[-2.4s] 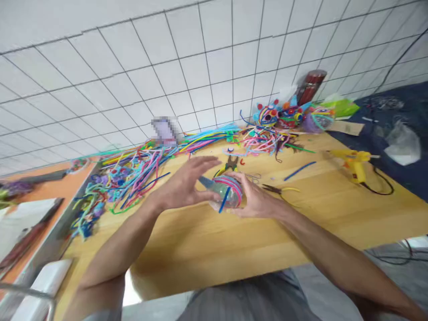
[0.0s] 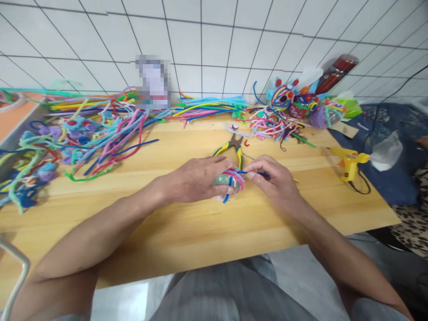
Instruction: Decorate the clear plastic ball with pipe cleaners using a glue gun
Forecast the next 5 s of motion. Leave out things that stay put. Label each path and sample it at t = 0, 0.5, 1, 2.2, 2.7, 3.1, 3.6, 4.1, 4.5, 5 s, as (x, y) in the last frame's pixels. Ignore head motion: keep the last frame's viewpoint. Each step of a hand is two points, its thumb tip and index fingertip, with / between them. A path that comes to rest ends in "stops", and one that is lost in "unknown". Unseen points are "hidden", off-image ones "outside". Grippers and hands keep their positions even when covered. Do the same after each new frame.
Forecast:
dark blue pipe cleaner: (257, 175) (254, 176) (253, 186) (252, 187) (253, 200) (255, 195) (257, 195) (260, 195) (263, 192) (305, 169)
right hand: (248, 172)/(244, 174) (244, 176)/(239, 178) (243, 182)/(238, 182) (246, 183)/(240, 183) (249, 195)/(241, 194) (247, 189)/(238, 187) (249, 189)/(240, 188) (251, 190)/(241, 189) (255, 189)/(247, 187) (251, 187)/(258, 160)

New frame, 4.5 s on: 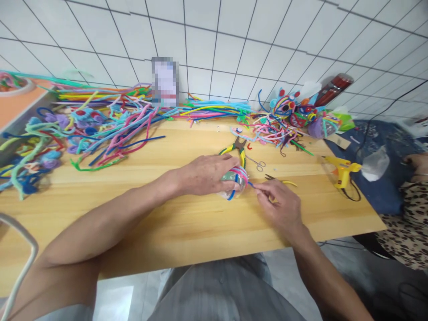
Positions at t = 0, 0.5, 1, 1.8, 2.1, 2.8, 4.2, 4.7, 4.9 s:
clear plastic ball with pipe cleaner ears: (234, 182) (232, 180) (232, 179) (231, 181) (230, 182) (252, 159) (254, 152) (250, 157) (250, 158)
dark blue pipe cleaner: (263, 193) (302, 174) stops
left hand: (237, 185)/(237, 172) (237, 184)/(235, 169) (236, 174)/(237, 172) (234, 175)/(237, 172) (235, 175)/(236, 172) (233, 139)/(225, 114) (253, 162)/(250, 139) (250, 164)/(244, 144) (254, 166)/(245, 143)
right hand: (258, 188)/(251, 186) (254, 186)/(262, 162) (226, 196)/(238, 165) (225, 196)/(238, 164) (222, 202)/(238, 164) (260, 164)/(259, 151) (272, 142)/(256, 143) (265, 152)/(253, 154) (266, 152)/(254, 154)

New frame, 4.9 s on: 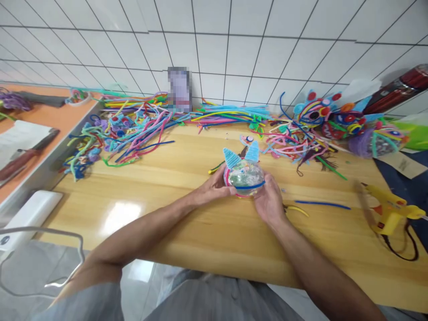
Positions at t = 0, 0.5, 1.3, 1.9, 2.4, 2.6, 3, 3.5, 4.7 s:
clear plastic ball with pipe cleaner ears: (245, 177) (244, 177) (245, 180) (242, 182) (238, 181) stops
left hand: (240, 191)/(244, 159) (239, 189)/(243, 160) (238, 188)/(244, 161) (230, 192)/(242, 165) (226, 189)/(238, 165) (226, 188)/(237, 166) (226, 193)/(241, 164) (225, 194)/(240, 165) (223, 190)/(237, 165)
right hand: (266, 173)/(255, 171) (267, 176)/(257, 174) (268, 177)/(256, 174) (264, 178)/(254, 176) (259, 179)/(252, 177) (262, 178)/(253, 177) (262, 178)/(254, 176) (259, 179)/(253, 177) (258, 179)/(252, 176)

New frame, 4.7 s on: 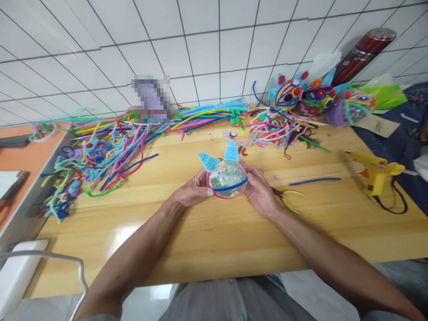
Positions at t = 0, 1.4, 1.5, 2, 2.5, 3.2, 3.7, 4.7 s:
clear plastic ball with pipe cleaner ears: (227, 178) (224, 179) (224, 179) (225, 180) (227, 177) (220, 166) (219, 169) (217, 168)
left hand: (214, 194)/(224, 164) (209, 191)/(219, 164) (209, 191)/(220, 165) (211, 193)/(222, 166) (212, 187)/(224, 165) (207, 163)/(210, 156) (209, 168)/(196, 153) (247, 244)/(252, 246)
right hand: (247, 173)/(242, 171) (248, 174)/(242, 174) (247, 175)/(241, 174) (245, 175)/(242, 174) (247, 173)/(241, 170) (230, 168)/(229, 160) (335, 163)/(320, 159) (282, 177)/(277, 175)

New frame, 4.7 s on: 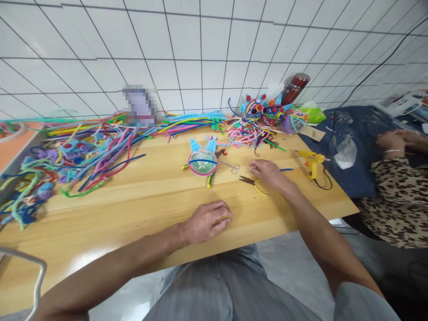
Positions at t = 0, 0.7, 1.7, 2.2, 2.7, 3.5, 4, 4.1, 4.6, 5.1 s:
left hand: (228, 220)/(232, 221) (223, 198)/(222, 203) (68, 165)/(57, 181) (160, 174)/(156, 177) (196, 172)/(195, 178) (173, 125)/(174, 111) (239, 209)/(235, 221) (228, 201)/(226, 214) (197, 177)/(193, 153) (197, 179)/(196, 158)
right hand: (253, 170)/(250, 169) (227, 198)/(222, 189) (270, 171)/(267, 166) (232, 153)/(234, 160) (220, 185)/(213, 186) (232, 175)/(227, 175) (200, 233)/(205, 237) (205, 234)/(207, 238) (212, 179)/(214, 156) (217, 181)/(217, 155)

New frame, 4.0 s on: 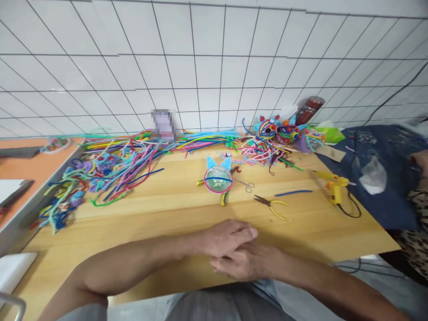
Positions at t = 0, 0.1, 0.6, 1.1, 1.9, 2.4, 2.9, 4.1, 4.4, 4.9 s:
dark blue pipe cleaner: (150, 174) (150, 174) (150, 174) (150, 174) (150, 174) (150, 174) (150, 174) (230, 201) (232, 206) (230, 207)
left hand: (258, 234)/(252, 246) (246, 223)/(242, 237) (212, 193)/(209, 169) (212, 195)/(212, 174) (221, 197)/(215, 171) (227, 200)/(215, 170) (163, 166)/(166, 165) (218, 195)/(212, 199) (222, 198)/(214, 205) (220, 196)/(214, 206)
right hand: (216, 256)/(220, 261) (221, 258)/(223, 262) (227, 196)/(229, 173) (232, 198)/(233, 173) (230, 194)/(233, 170) (231, 194)/(237, 170) (241, 186)/(244, 168) (234, 203)/(230, 205) (235, 206)/(230, 206) (236, 206)/(230, 202)

